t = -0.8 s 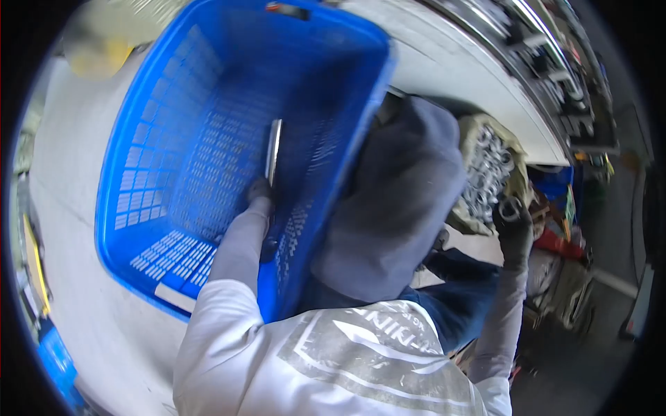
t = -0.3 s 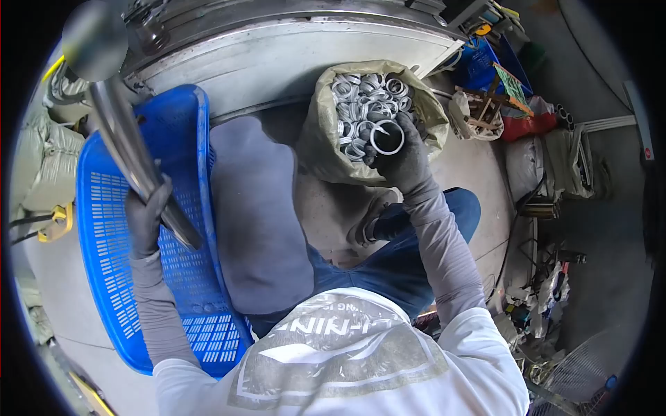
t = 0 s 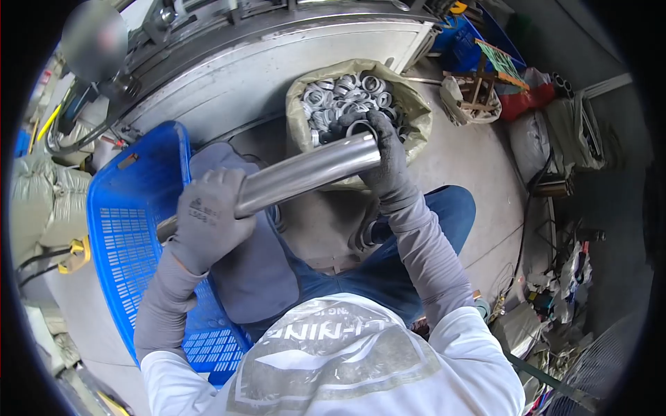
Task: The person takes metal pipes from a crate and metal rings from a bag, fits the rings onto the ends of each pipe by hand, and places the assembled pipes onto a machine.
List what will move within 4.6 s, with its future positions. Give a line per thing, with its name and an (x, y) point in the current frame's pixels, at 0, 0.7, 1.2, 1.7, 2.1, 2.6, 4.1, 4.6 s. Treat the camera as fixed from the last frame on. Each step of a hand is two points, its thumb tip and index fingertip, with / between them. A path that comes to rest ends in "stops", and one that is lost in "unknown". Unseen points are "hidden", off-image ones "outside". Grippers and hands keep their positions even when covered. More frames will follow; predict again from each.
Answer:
shiny metal pipe: (273, 186) (282, 178) (267, 121) (270, 162) (271, 174) (278, 174) (256, 23) outside
gray metal ring: (361, 133) hidden hidden (152, 225) (160, 232) (164, 226) (145, 75) (157, 46)
gray metal ring: hidden hidden hidden hidden (366, 139) (364, 147) (361, 9) outside
left hand: (244, 209)/(239, 177) (281, 189)/(281, 157) (264, 150)/(251, 119) (275, 170)/(277, 125) (280, 185)/(279, 147) (289, 185)/(286, 145) (250, 38)/(259, 2) outside
right hand: (345, 149)/(351, 115) (360, 133)/(346, 131) (372, 110)/(363, 109) (336, 161)/(339, 154) (360, 132)/(358, 122) (354, 138)/(349, 124) (376, 136)/(378, 129) (388, 140)/(391, 123)

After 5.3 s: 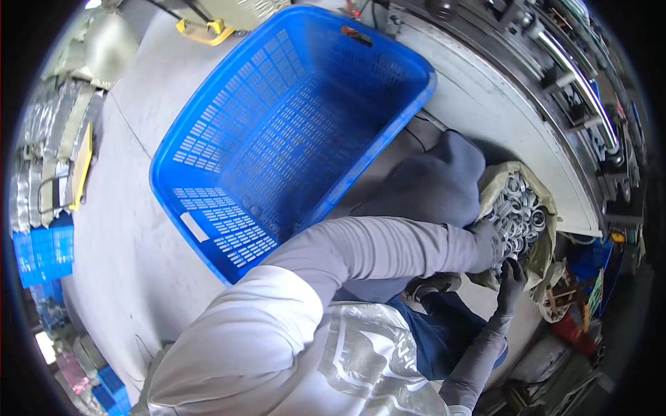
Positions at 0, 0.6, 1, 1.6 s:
gray cloth pad with yellow underside: (416, 203) (416, 203) (411, 217) (562, 236)
left hand: (481, 258)/(485, 255) (483, 225)/(504, 199) (368, 251)/(380, 207) (614, 258)/(621, 242)
right hand: (508, 263)/(509, 256) (504, 283)/(504, 278) (509, 295)/(511, 287) (515, 296)/(515, 289)

